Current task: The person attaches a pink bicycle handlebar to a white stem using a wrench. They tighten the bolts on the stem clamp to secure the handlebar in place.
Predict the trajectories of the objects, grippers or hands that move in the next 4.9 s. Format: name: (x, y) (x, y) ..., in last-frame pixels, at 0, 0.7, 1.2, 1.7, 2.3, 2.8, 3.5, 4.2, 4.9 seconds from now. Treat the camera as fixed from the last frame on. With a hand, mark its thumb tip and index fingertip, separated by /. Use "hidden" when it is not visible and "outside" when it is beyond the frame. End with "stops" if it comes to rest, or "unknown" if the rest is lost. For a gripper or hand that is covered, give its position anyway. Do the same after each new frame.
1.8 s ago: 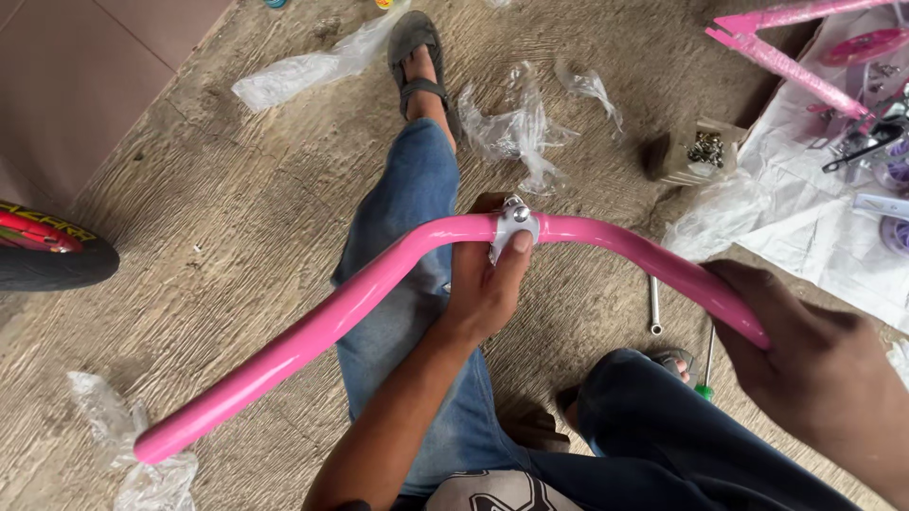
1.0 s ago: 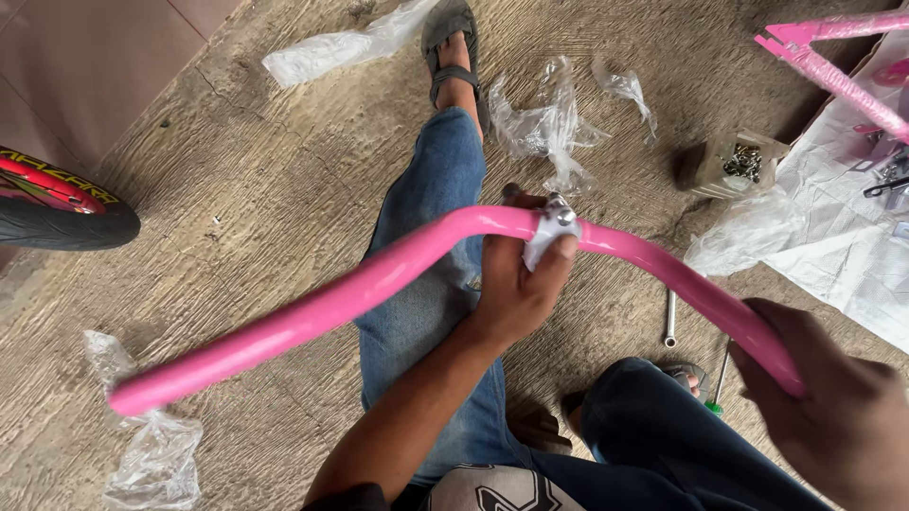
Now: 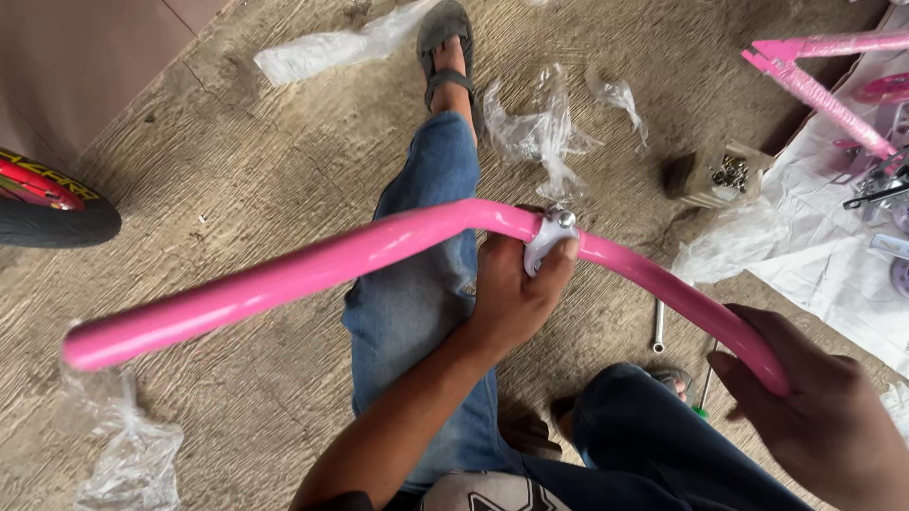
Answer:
pink bicycle handlebar: (508, 220) (489, 221) (492, 216) (487, 223) (495, 227) (513, 240) (522, 265) (520, 287) (583, 381)
white handlebar stem: (551, 238) (515, 225) (527, 221) (519, 231) (529, 233) (554, 241) (559, 280) (556, 288) (583, 233)
silver wrench: (659, 317) (659, 317) (659, 317) (659, 317) (659, 317) (659, 317) (659, 317) (659, 317) (681, 322)
left hand: (568, 243)/(564, 246) (535, 217)/(546, 237) (551, 226)/(554, 235) (536, 228)/(543, 251) (548, 235)/(552, 258) (575, 250)/(576, 265) (583, 296)/(575, 303) (584, 309)/(576, 287) (641, 367)/(630, 311)
right hand: (712, 367)/(719, 315) (672, 365)/(678, 309) (690, 365)/(702, 310) (664, 364)/(675, 312) (669, 363)/(676, 319) (681, 360)/(695, 318) (678, 408)/(671, 377) (708, 303)/(721, 280) (669, 326)/(682, 307)

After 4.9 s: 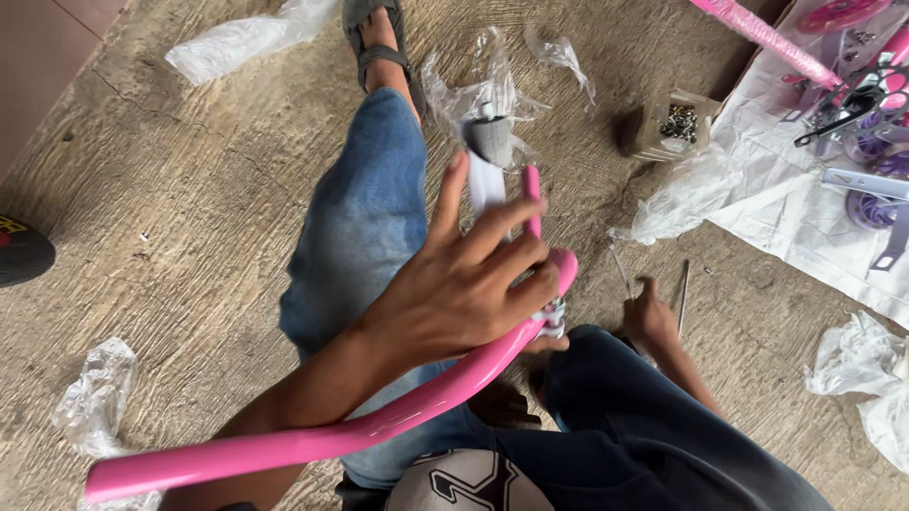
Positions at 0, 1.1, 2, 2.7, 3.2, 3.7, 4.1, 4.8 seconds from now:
pink bicycle handlebar: (504, 348) (455, 318) (487, 338) (486, 388) (484, 348) (504, 356) (495, 354) (485, 361)
white handlebar stem: (489, 192) (444, 171) (462, 179) (489, 216) (443, 188) (463, 197) (443, 196) (463, 200)
silver wrench: (622, 273) (564, 272) (538, 272) (538, 302) (561, 235) (561, 294) (545, 273) (547, 258)
left hand: (564, 325)/(545, 269) (508, 270)/(480, 257) (509, 257)/(498, 248) (556, 404)/(510, 334) (551, 332)/(504, 272) (551, 320)/(499, 278) (551, 337)/(497, 287) (565, 372)/(512, 306)
right hand: (616, 278)/(628, 257) (632, 312)/(615, 287) (682, 346)/(630, 284) (565, 297)/(553, 271) (676, 291)/(658, 251) (689, 346)/(650, 301) (660, 293)/(639, 265) (603, 251)/(597, 227)

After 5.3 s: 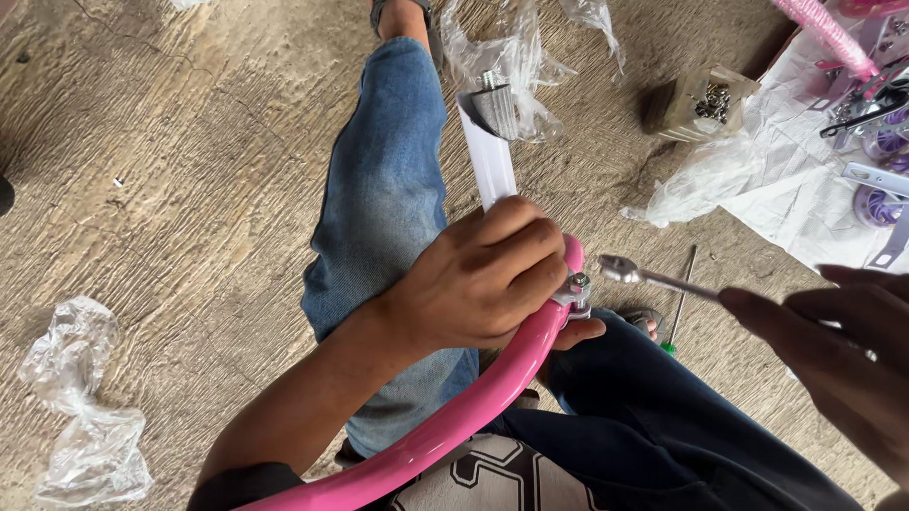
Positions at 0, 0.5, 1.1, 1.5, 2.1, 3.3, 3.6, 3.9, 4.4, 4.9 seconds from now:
pink bicycle handlebar: (530, 348) (541, 343) (536, 356) (549, 358) (552, 341) (551, 354) (563, 347) (574, 348) (513, 304) (450, 243)
white handlebar stem: (494, 173) (499, 170) (506, 179) (540, 184) (507, 173) (514, 186) (528, 195) (515, 186) (500, 152) (475, 124)
silver wrench: (703, 292) (692, 314) (653, 283) (630, 266) (685, 305) (721, 273) (690, 305) (673, 279) (722, 206) (713, 275)
left hand: (603, 323)/(558, 258) (606, 311)/(558, 252) (620, 365)/(558, 302) (639, 373)/(579, 308) (620, 322)/(574, 260) (621, 325)/(574, 269) (610, 313)/(560, 269) (629, 334)/(572, 271) (600, 325)/(536, 275) (545, 276)/(502, 219)
right hand: (769, 348)/(727, 294) (770, 382)/(714, 325) (668, 283)/(659, 257) (636, 264)/(629, 237) (723, 328)/(706, 291) (743, 280)/(731, 247) (741, 336)/(708, 288) (692, 288)/(681, 258) (663, 221)/(640, 228) (651, 296)/(641, 301)

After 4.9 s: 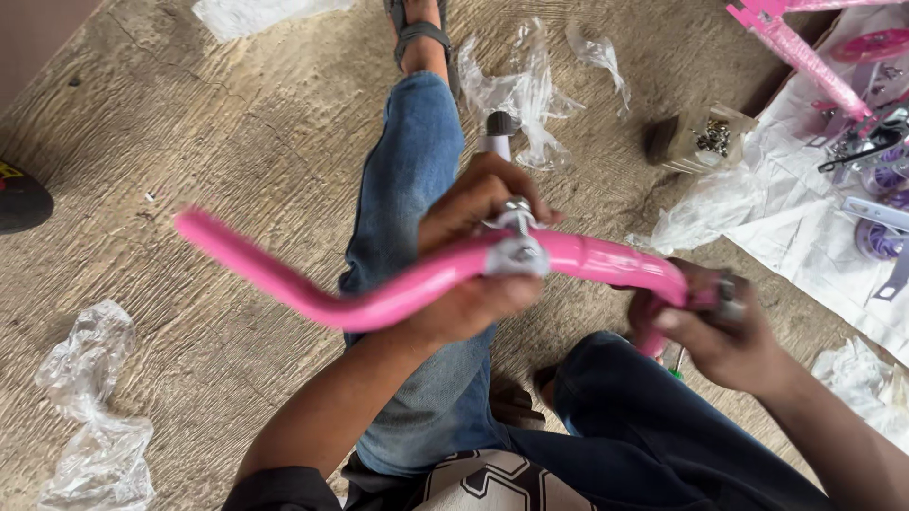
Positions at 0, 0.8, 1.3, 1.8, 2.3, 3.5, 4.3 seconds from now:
pink bicycle handlebar: (469, 260) (537, 337) (531, 263) (537, 252) (529, 243) (524, 253) (523, 238)
white handlebar stem: (498, 153) (551, 180) (567, 223) (569, 228) (602, 155) (607, 143) (598, 135)
silver wrench: (714, 298) (764, 327) (744, 334) (733, 319) (727, 316) (710, 296) (697, 291)
left hand: (559, 287)/(519, 237) (602, 369)/(589, 289) (606, 342)/(614, 218) (610, 322)/(581, 200) (577, 291)/(587, 154) (598, 314)/(580, 144) (599, 292)/(580, 132)
right hand: (656, 316)/(646, 322) (694, 352)/(648, 341) (677, 320)/(651, 304) (672, 308)/(643, 301) (666, 316)/(631, 308) (668, 304)/(617, 301) (657, 297)/(610, 296)

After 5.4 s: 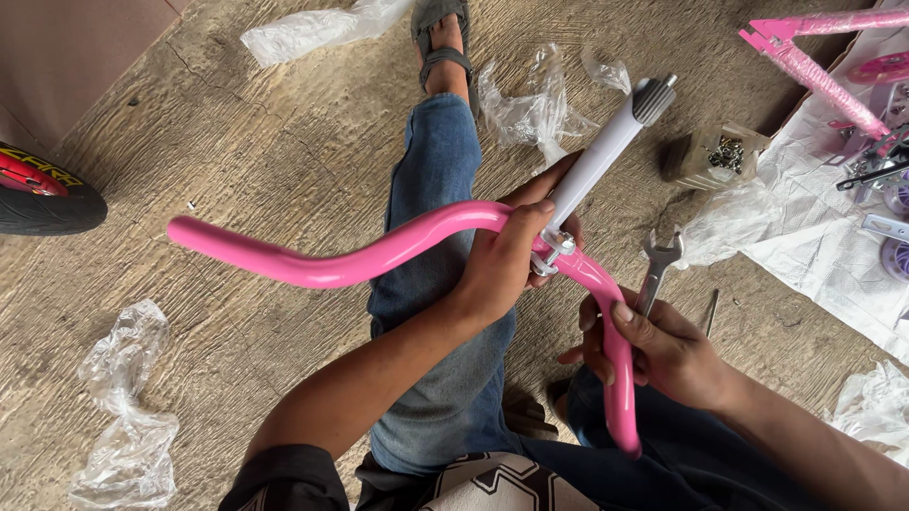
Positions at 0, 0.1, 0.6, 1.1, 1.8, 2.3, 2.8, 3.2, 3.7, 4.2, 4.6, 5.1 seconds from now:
pink bicycle handlebar: (497, 217) (496, 214) (510, 211) (520, 214) (505, 256) (513, 254) (518, 256) (518, 257) (519, 258) (536, 264) (520, 261) (521, 266)
white handlebar stem: (598, 159) (599, 161) (615, 175) (626, 189) (593, 223) (599, 217) (604, 220) (612, 217) (614, 218) (642, 215) (629, 211) (635, 224)
silver wrench: (648, 295) (646, 297) (649, 303) (658, 314) (657, 307) (613, 313) (616, 307) (647, 319) (650, 346) (643, 270) (727, 290) (666, 329)
left hand: (546, 201)/(579, 156) (546, 205)/(581, 160) (568, 208)/(597, 170) (577, 219)/(612, 188) (550, 253)/(580, 220) (557, 250)/(586, 220) (566, 253)/(594, 219) (563, 258)/(591, 221) (566, 258)/(595, 223) (586, 268)/(610, 243) (573, 255)/(602, 221) (578, 261)/(613, 221)
right hand: (621, 304)/(583, 328) (622, 309)/(584, 331) (624, 318)/(587, 338) (642, 331)/(602, 357) (678, 351)/(660, 310) (624, 342)/(609, 309) (666, 360)/(622, 311) (722, 390)/(687, 334) (716, 428)/(700, 368) (596, 299)/(609, 257) (739, 335)/(731, 320) (702, 334)/(694, 359)

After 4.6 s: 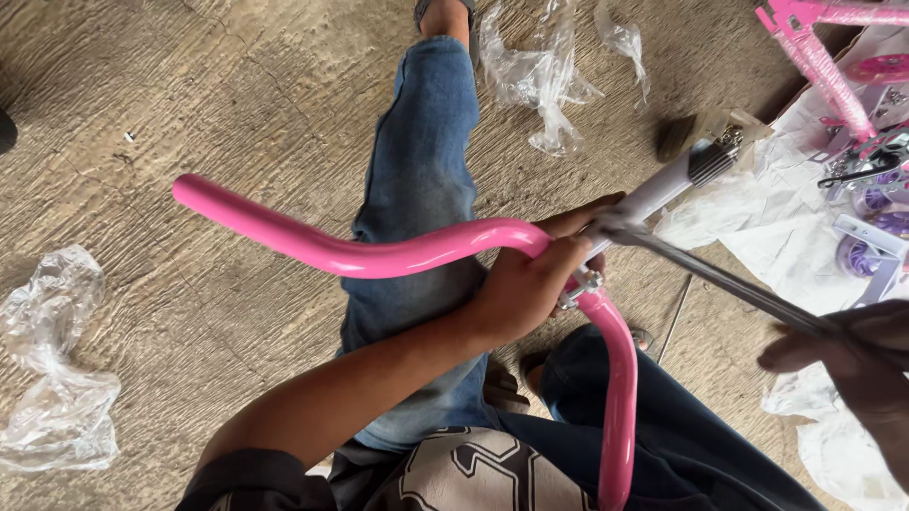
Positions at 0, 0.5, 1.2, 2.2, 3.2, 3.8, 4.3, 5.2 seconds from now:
pink bicycle handlebar: (527, 238) (532, 246) (520, 243) (534, 249) (534, 254) stops
white handlebar stem: (650, 197) (662, 214) (646, 202) (669, 217) (668, 218) (691, 229) (690, 229) (674, 211)
silver wrench: (739, 288) (661, 317) (634, 319) (648, 310) (624, 375) (688, 342) (637, 305) (621, 362)
left hand: (586, 238)/(618, 204) (597, 247)/(636, 206) (579, 246)/(617, 205) (595, 256)/(632, 217) (600, 255)/(639, 210) (602, 260)/(648, 224) (605, 263)/(646, 226) (606, 256)/(636, 210)
right hand: (746, 334)/(737, 317) (698, 326)/(684, 348) (666, 323)/(653, 351) (683, 312)/(659, 347) (665, 422)/(647, 443) (711, 346)/(680, 362) (655, 300)/(655, 326) (634, 388)/(611, 428)

